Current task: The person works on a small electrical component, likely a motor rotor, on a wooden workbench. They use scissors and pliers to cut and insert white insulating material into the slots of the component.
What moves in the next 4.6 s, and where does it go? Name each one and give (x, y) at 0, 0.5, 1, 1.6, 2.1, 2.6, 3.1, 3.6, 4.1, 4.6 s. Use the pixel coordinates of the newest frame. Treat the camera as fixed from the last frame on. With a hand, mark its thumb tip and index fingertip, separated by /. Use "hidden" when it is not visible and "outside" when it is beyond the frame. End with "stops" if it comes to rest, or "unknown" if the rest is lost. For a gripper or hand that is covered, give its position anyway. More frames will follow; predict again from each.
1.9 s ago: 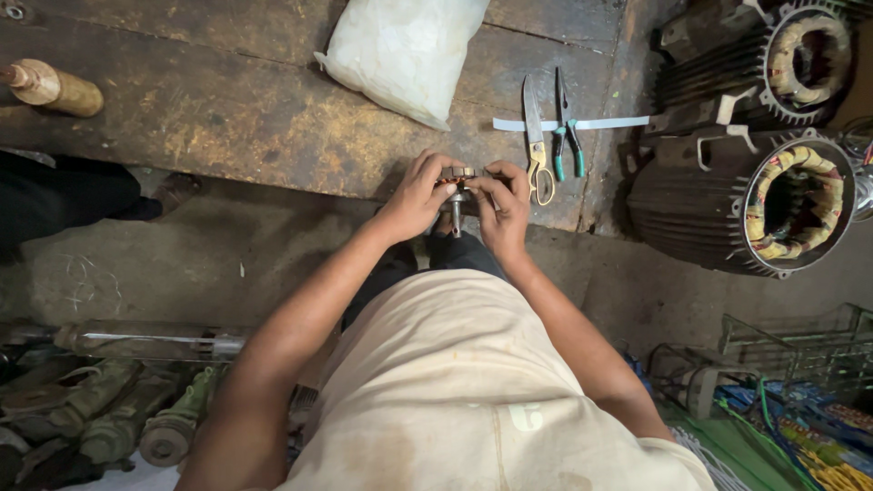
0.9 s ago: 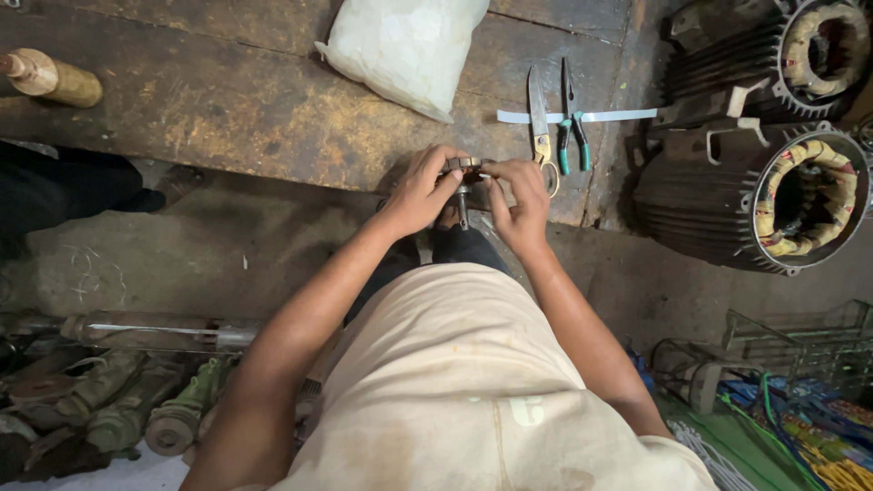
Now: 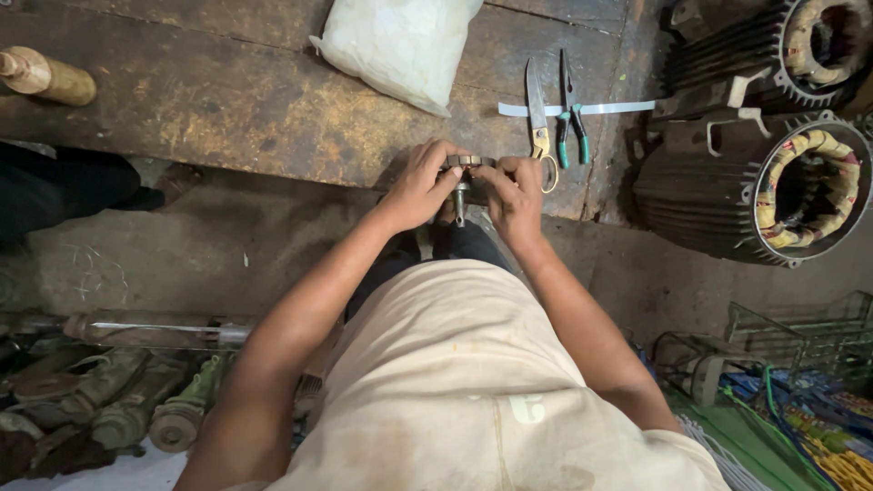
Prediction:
right hand: (486, 181)/(476, 169) (488, 172)/(489, 164) (482, 176)/(486, 168) (486, 169)/(487, 166) (481, 169)/(482, 157) (483, 170)/(484, 155) (488, 170)/(486, 158) (482, 168)/(482, 158) (471, 163)/(484, 145) (471, 159)/(487, 147)

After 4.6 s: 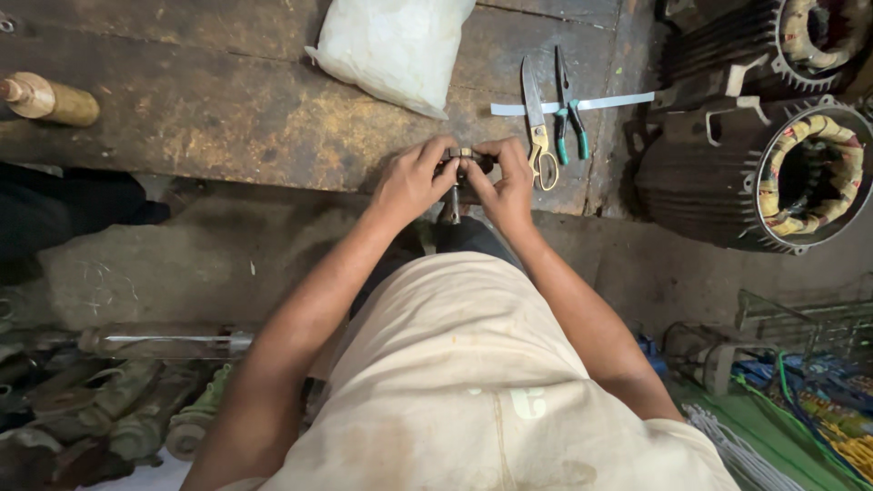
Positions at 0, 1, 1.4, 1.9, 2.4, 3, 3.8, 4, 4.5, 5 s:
copper-wound motor rotor with shaft: (457, 162) (454, 167) (455, 165) (445, 144) (440, 149) stops
gold-handled scissors: (537, 131) (537, 131) (537, 131) (537, 131) (540, 143) (530, 180) (528, 183) (525, 181) (540, 166) (524, 145)
small white insulation piece: hidden hidden hidden hidden hidden hidden hidden (539, 120) (522, 160) (510, 210)
left hand: (456, 164)/(449, 146) (458, 173)/(445, 148) (452, 171)/(451, 147) (433, 132)/(425, 119) (501, 116)/(487, 109) (514, 107)/(512, 98) (536, 122)/(531, 113) (539, 125)/(536, 115) (520, 162)/(515, 155) (505, 206)/(504, 199)
right hand: (465, 163)/(480, 150) (473, 174)/(478, 163) (476, 175)/(473, 166) (495, 152)/(499, 139) (531, 178)/(545, 173) (536, 208)/(525, 229) (544, 222)/(527, 231) (534, 224)/(527, 235) (564, 195)/(567, 180) (528, 215)/(530, 206)

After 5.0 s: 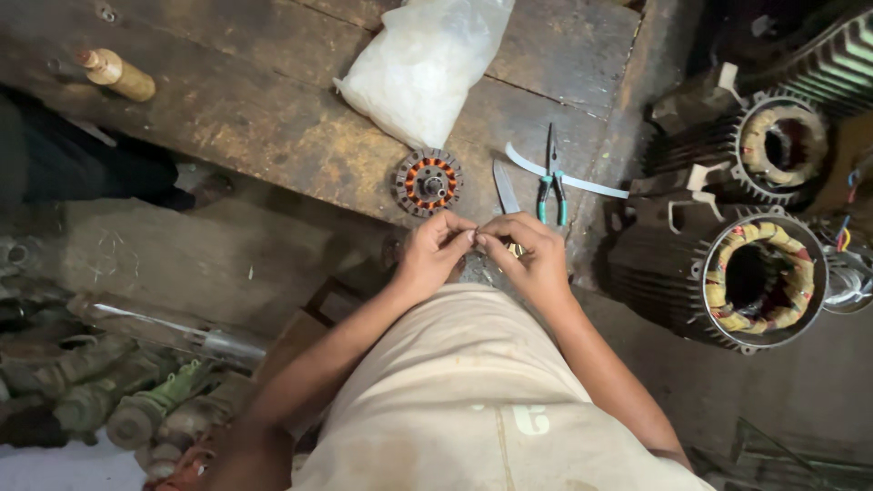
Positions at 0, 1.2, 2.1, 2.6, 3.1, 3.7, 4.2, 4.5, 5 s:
copper-wound motor rotor with shaft: (428, 183) (428, 183) (447, 189) stops
small white insulation piece: (473, 236) (441, 214) (473, 196) (445, 183) (448, 182) (450, 179) (444, 175) (442, 176) (440, 183)
left hand: (473, 235)/(474, 229) (439, 219)/(438, 214) (437, 191)/(437, 168) (438, 193)/(443, 173) (439, 188)/(442, 172) (443, 187)/(442, 174) (443, 187)/(440, 173) (443, 190)/(442, 174) (434, 189)/(436, 169)
right hand: (484, 239)/(487, 232) (443, 226)/(449, 217) (477, 196)/(479, 190) (458, 193)/(457, 180) (459, 197)/(455, 186) (459, 192)/(459, 181) (455, 190)/(451, 176) (459, 192)/(450, 176) (448, 186)/(462, 170)

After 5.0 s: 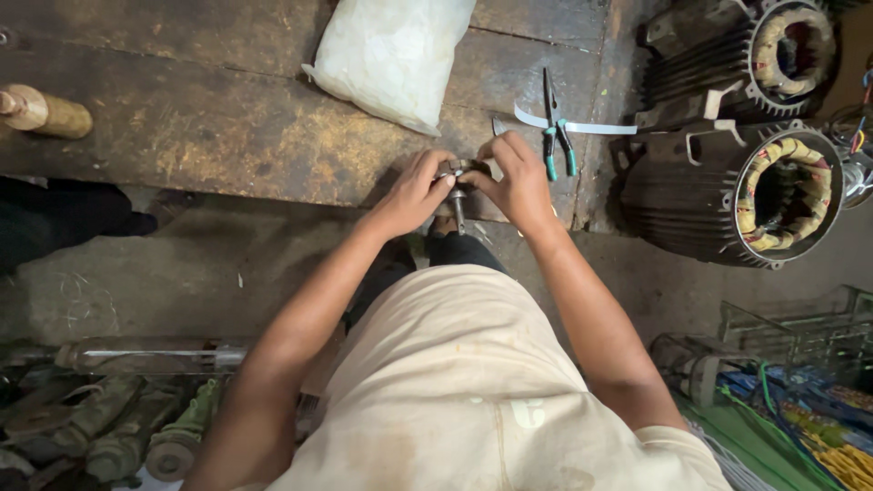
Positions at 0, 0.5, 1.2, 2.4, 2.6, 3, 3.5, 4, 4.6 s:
copper-wound motor rotor with shaft: (458, 175) (457, 174) (466, 204) (453, 171) (455, 175) (454, 174) (449, 173) (451, 171) (452, 185)
left hand: (450, 180)/(448, 157) (452, 178)/(447, 160) (458, 224)/(456, 200) (436, 173)/(430, 149) (441, 167)/(439, 144) (441, 166)/(441, 141) (432, 169)/(421, 147) (423, 173)/(426, 151) (662, 300)/(650, 317)
right hand: (467, 176)/(482, 157) (463, 177)/(476, 162) (479, 214)/(488, 192) (492, 184)/(502, 166) (473, 170)/(479, 150) (465, 164)/(469, 147) (476, 174)/(484, 150) (482, 178)/(479, 155) (360, 415)/(314, 415)

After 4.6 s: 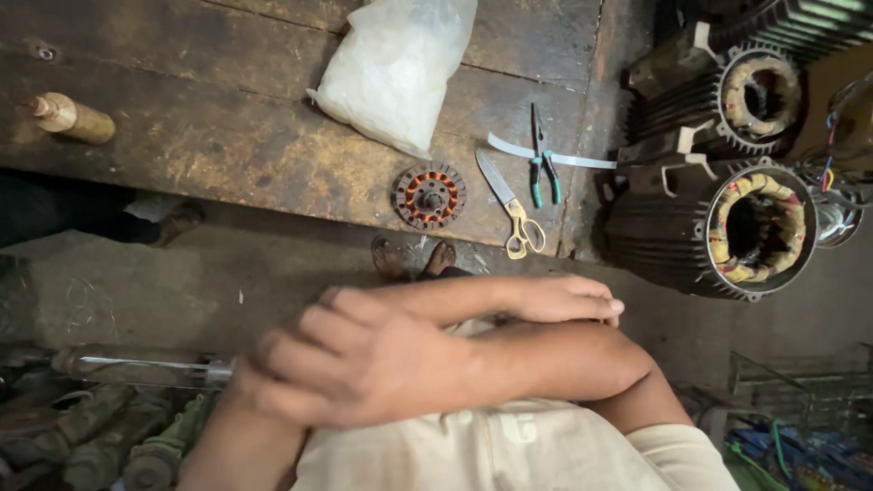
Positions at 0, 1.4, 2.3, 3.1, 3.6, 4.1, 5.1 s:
left hand: (622, 310)/(614, 330) (700, 333)/(677, 325) (418, 220)/(415, 207) (414, 198)/(412, 181) (408, 199)/(411, 181) (410, 176)/(401, 164) (407, 186)/(405, 167)
right hand: (296, 374)/(248, 364) (407, 479)/(374, 482) (465, 171)/(467, 155) (462, 210)/(474, 158) (461, 209)/(474, 158) (465, 209)/(478, 158) (466, 199)/(476, 161)

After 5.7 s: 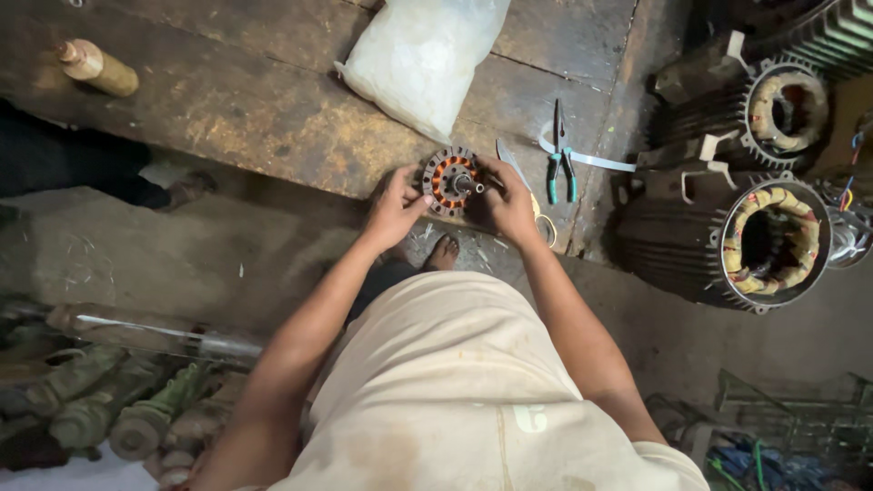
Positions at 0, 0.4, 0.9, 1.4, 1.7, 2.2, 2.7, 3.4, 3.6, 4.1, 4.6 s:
copper-wound motor rotor with shaft: (454, 181) (449, 174) (451, 173) (450, 174) (449, 171) (449, 172) (456, 169) (442, 170) (441, 169) (434, 168) (434, 166)
left hand: (427, 200)/(417, 169) (426, 191)/(417, 168) (429, 190)/(419, 167) (427, 192)/(419, 172) (428, 188)/(414, 163) (445, 172)/(444, 166) (459, 172)/(456, 167) (445, 156)/(442, 153) (446, 149)/(443, 146) (439, 146)/(436, 138) (413, 137)/(403, 130)
right hand: (487, 189)/(482, 159) (467, 187)/(475, 182) (473, 184)/(476, 179) (469, 183)/(470, 169) (472, 188)/(473, 180) (462, 169)/(470, 155) (461, 155)/(457, 135) (455, 168)/(459, 161) (453, 161)/(459, 155) (445, 156)/(452, 147) (505, 134)/(503, 137)

